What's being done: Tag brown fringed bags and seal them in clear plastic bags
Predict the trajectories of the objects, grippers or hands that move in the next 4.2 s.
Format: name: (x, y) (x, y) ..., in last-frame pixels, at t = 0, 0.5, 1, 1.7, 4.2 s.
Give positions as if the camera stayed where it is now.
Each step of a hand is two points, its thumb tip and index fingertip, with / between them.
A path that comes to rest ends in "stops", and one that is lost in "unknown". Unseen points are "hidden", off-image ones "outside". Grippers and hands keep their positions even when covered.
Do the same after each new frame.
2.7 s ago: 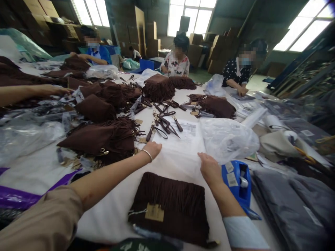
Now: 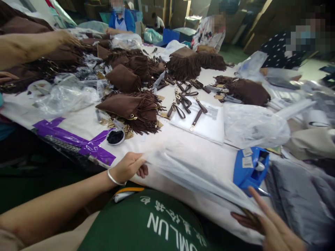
brown fringed bag with tag: (209, 185) (200, 171) (193, 160) (184, 161) (191, 157)
clear plastic bag: (196, 178) (213, 149) (186, 167) (178, 169) (186, 167)
left hand: (149, 160)/(148, 170) (153, 137)/(160, 143) (149, 166)/(161, 162) (140, 176)/(148, 168) (174, 192)/(186, 190)

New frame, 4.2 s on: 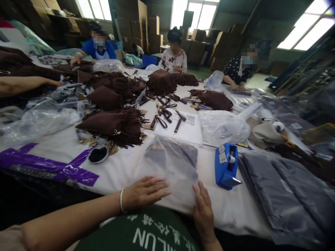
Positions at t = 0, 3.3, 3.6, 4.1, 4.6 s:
left hand: (159, 197)/(169, 192) (149, 177)/(157, 171) (131, 185)/(145, 179) (135, 201)/(147, 184) (142, 165)/(142, 169)

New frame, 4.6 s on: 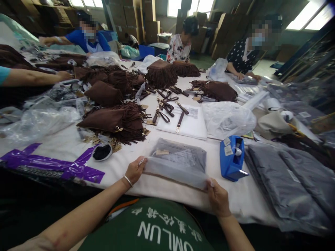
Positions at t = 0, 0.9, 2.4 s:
piece of clear tape: hidden (250, 180) (175, 159)
left hand: (146, 161)/(147, 165) (168, 161)/(166, 161) (167, 162)/(165, 161)
right hand: (207, 182)/(203, 180) (255, 176)/(250, 173) (186, 166)/(180, 151)

